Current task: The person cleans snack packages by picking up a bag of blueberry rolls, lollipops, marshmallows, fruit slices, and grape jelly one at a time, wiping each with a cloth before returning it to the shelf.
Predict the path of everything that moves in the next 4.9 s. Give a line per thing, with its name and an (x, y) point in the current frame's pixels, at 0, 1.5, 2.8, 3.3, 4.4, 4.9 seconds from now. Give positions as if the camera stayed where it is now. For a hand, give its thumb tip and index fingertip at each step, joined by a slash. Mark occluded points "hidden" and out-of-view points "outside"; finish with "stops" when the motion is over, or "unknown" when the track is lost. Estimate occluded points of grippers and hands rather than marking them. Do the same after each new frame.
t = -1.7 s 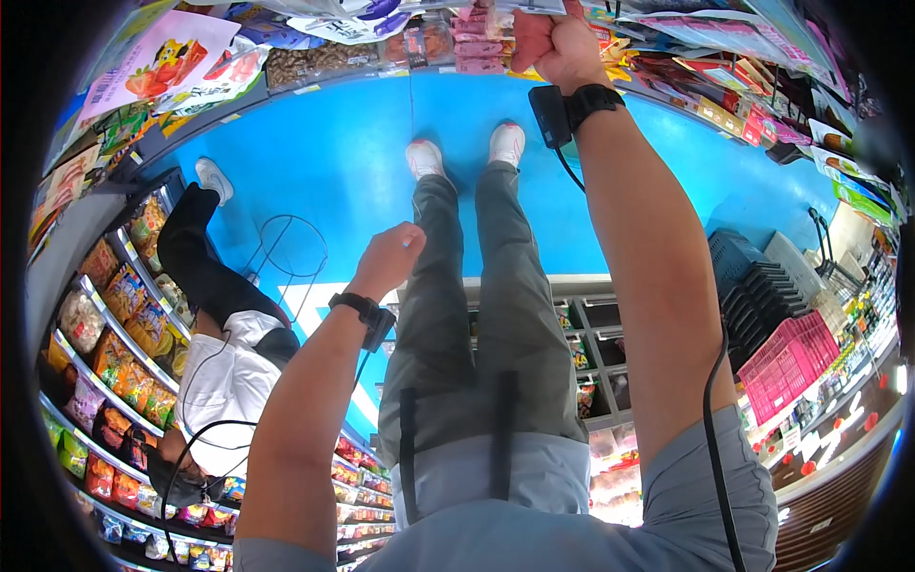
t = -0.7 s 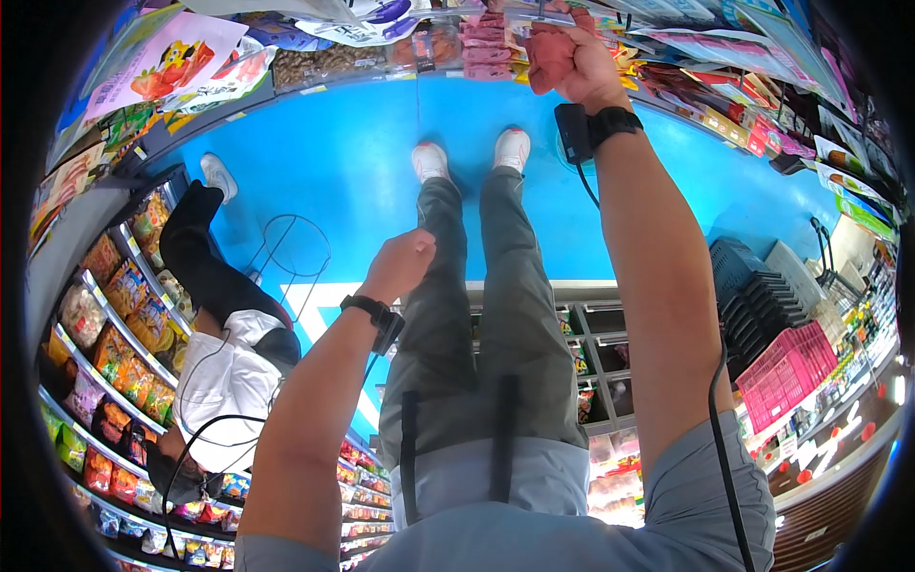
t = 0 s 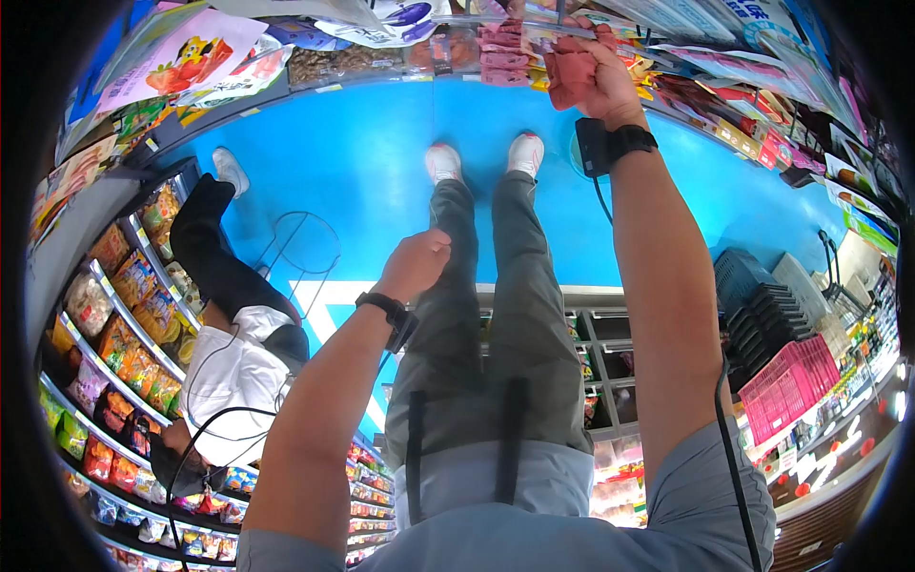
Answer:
dark red cloth: (569, 77) (565, 75) (461, 62) (459, 70) (488, 403) (565, 568)
pink snack bag: hidden (601, 42) (489, 9) (506, 48) (432, 366) outside
left hand: (445, 247)/(445, 242) (448, 237)/(449, 231) (449, 247)/(448, 240) (433, 259)/(432, 253) (401, 421)/(372, 402) (472, 569)/(453, 559)
right hand: (578, 39)/(574, 26) (573, 38)/(570, 20) (473, 77)/(470, 43) (471, 80)/(468, 41) (506, 395)/(484, 379) (577, 564)/outside

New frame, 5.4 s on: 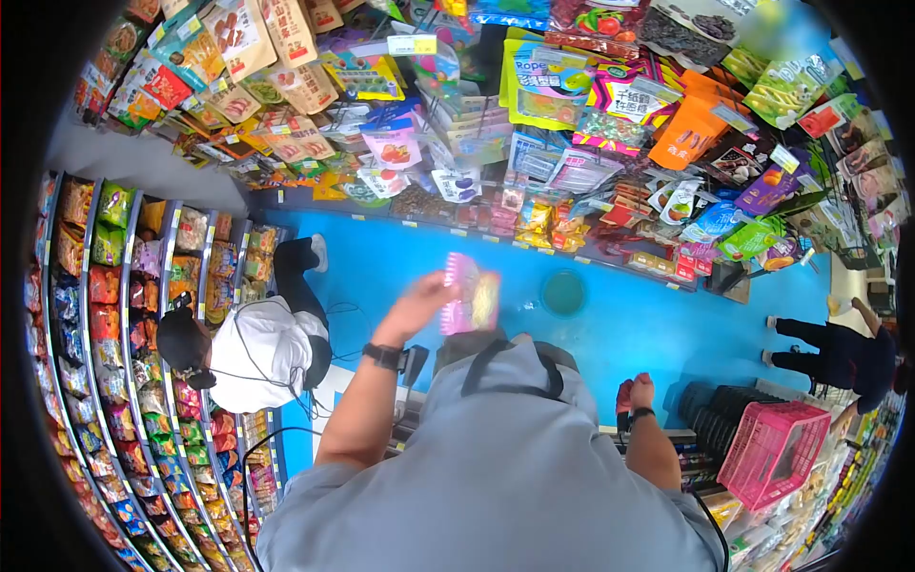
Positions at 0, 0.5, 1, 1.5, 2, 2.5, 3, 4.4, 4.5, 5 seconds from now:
dark red cloth: (625, 396) (591, 340) (564, 277) (435, 198) (448, 174) (369, 193) (449, 182) (437, 184) (404, 189) (417, 182)
pink snack bag: (470, 296) (439, 239) (413, 243) (425, 226) (414, 210) (380, 176) (381, 183) (398, 183) (389, 174) (372, 196)
left hand: (459, 285)/(462, 286) (408, 223)/(432, 214) (401, 235)/(420, 235) (415, 215)/(436, 212) (400, 205)/(419, 208) (369, 175)/(382, 173) (362, 176)/(375, 177) (365, 178)/(398, 157) (364, 175)/(397, 152) (352, 192)/(398, 174)
right hand: (633, 377)/(630, 379) (604, 329)/(602, 326) (591, 271)/(585, 268) (439, 210)/(454, 178) (441, 194)/(441, 159) (372, 216)/(363, 179) (441, 196)/(466, 160) (434, 188)/(450, 164) (400, 200)/(413, 170) (412, 203)/(430, 174)

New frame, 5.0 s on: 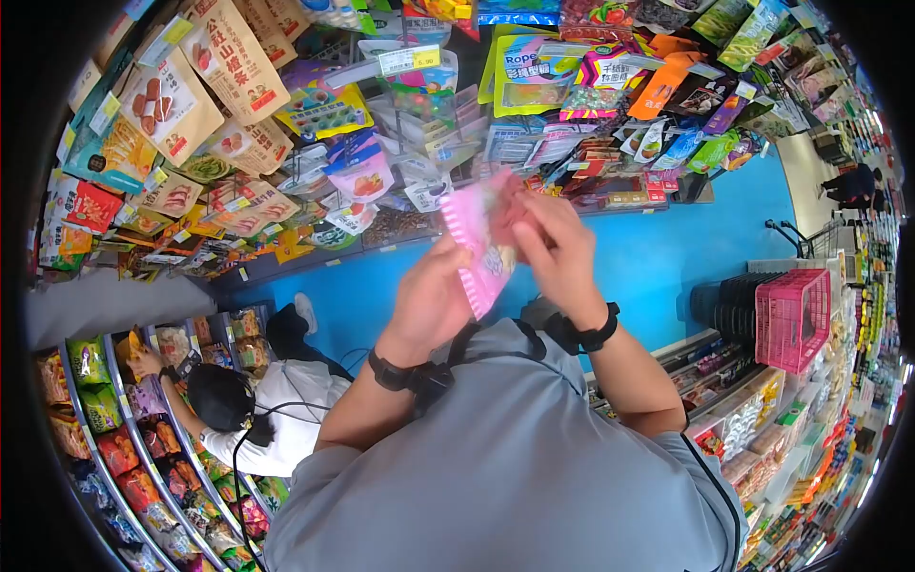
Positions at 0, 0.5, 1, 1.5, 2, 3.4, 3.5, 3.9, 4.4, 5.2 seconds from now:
dark red cloth: (508, 212) (498, 213) (504, 230) (471, 282) (552, 287) (522, 254) (524, 256) (455, 278) (407, 321) (440, 230)
pink snack bag: (482, 243) (450, 258) (443, 281) (444, 261) (460, 250) (408, 201) (429, 207) (445, 217) (440, 219) (434, 253)
left hand: (465, 247)/(494, 210) (418, 269)/(455, 224) (388, 299)/(434, 256) (391, 295)/(446, 253) (358, 250)/(400, 219) (427, 253)/(410, 211) (444, 255)/(416, 204) (405, 254)/(451, 214) (389, 268)/(448, 245) (390, 278)/(445, 242)
right hand: (512, 235)/(518, 199) (501, 215)/(494, 196) (497, 223)/(496, 182) (473, 296)/(473, 248) (568, 223)/(534, 204) (552, 206)/(503, 196) (553, 210)/(505, 197) (453, 296)/(461, 221) (416, 356)/(388, 292) (433, 251)/(446, 181)

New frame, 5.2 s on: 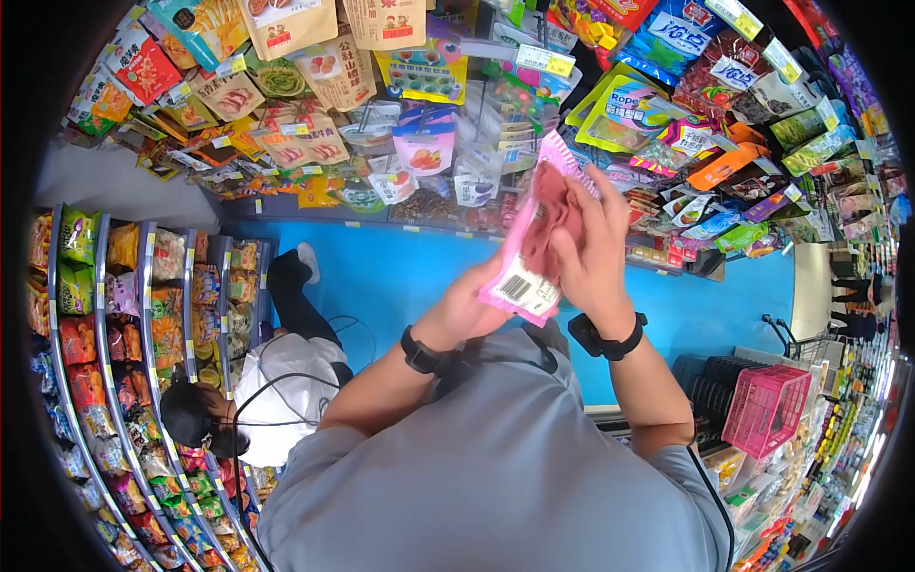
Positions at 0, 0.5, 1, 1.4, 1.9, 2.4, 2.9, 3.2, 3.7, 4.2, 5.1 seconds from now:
dark red cloth: (550, 222) (536, 243) (566, 219) (532, 244) (566, 241) (551, 307) (660, 269) (710, 283) (709, 338) (705, 324) (675, 288)
pink snack bag: (536, 240) (526, 214) (540, 264) (510, 271) (519, 240) (549, 238) (634, 300) (676, 320) (706, 290) (708, 306) (665, 262)
left hand: (489, 249)/(544, 234) (467, 233)/(533, 222) (458, 253)/(528, 246) (443, 236)/(483, 211) (513, 278)/(543, 227) (495, 235)/(558, 222) (599, 287)/(648, 282) (669, 299)/(685, 294) (688, 281)/(714, 284) (696, 290)/(714, 274) (666, 294)/(672, 246)
right hand: (536, 238)/(570, 182) (531, 269)/(549, 209) (550, 240)/(568, 187) (522, 282)/(544, 219) (560, 266)/(581, 201) (537, 347)/(542, 316) (651, 285)/(671, 245) (712, 302)/(714, 272) (696, 365)/(714, 351) (697, 336)/(712, 327) (666, 283)/(662, 257)

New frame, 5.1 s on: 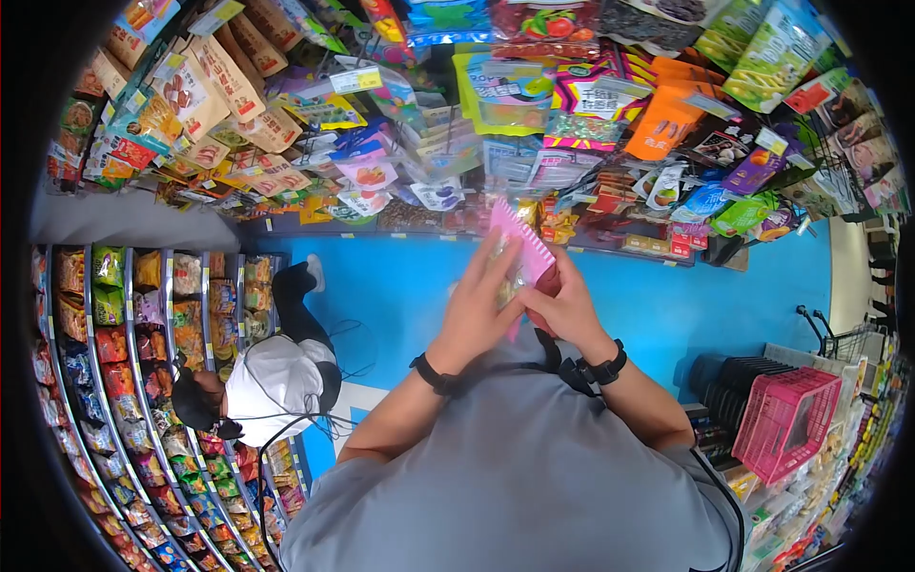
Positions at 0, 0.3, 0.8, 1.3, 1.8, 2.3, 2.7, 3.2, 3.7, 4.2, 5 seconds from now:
dark red cloth: (548, 290) (469, 252) (407, 223) (409, 227) (445, 237) (481, 258) (479, 226) (483, 215) (479, 211) (470, 209) (469, 208)
pink snack bag: (520, 260) (432, 238) (364, 223) (369, 221) (414, 229) (463, 247) (459, 218) (465, 205) (459, 198) stops
left hand: (525, 300)/(516, 240) (428, 248)/(398, 191) (349, 223)/(350, 222) (358, 221)/(359, 219) (399, 231)/(398, 235) (430, 302)/(428, 300) (429, 343)/(429, 342) (406, 341)/(407, 339) (422, 337)/(423, 335) stops
right hand: (524, 285)/(530, 253) (451, 240)/(453, 228) (389, 230)/(402, 217) (397, 231)/(409, 211) (435, 236)/(446, 228) (477, 254)/(483, 259) (476, 219)/(478, 222) (483, 204)/(485, 204) (480, 194)/(479, 197) (477, 191)/(475, 190) (477, 191)/(476, 190)

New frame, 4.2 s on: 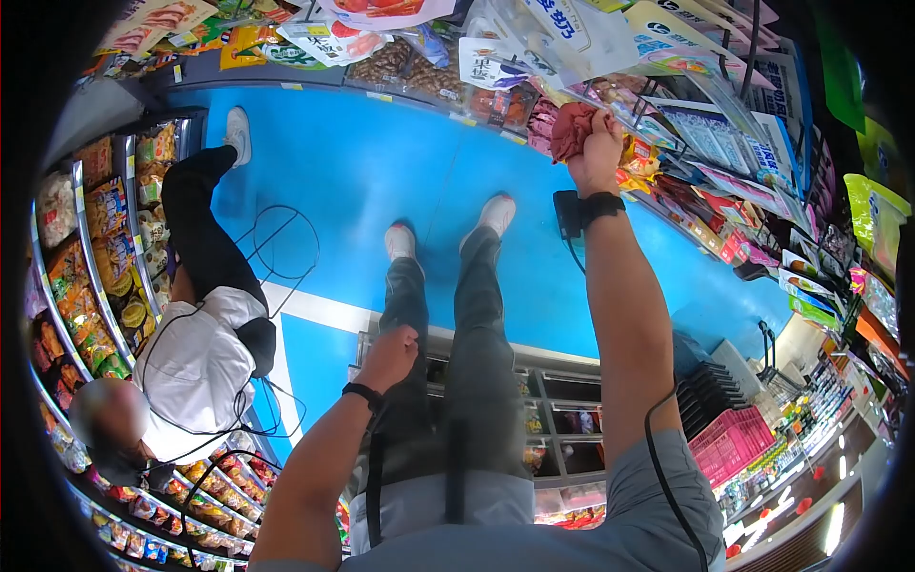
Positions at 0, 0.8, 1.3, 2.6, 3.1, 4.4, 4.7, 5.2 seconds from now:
dark red cloth: (570, 132) (571, 129) (564, 144) (540, 264) (565, 279) (549, 318) (547, 338) (571, 447)
white pouch with purple fruit print: (493, 66) (493, 66) (493, 66) (493, 66) (495, 70) (476, 103) (468, 176) (426, 342)
left hand: (414, 344)/(413, 337) (416, 346)/(415, 340) (422, 345)/(421, 339) (418, 215)/(420, 205) (466, 105)/(481, 88) (448, 145)/(450, 131) (425, 210)/(423, 207) (380, 422)/(380, 414)
right hand: (601, 109)/(597, 105) (602, 109)/(599, 105) (601, 123)/(589, 122) (520, 252)/(524, 257) (556, 283)/(553, 269) (540, 322)/(541, 292) (535, 347)/(538, 318) (579, 450)/(586, 429)

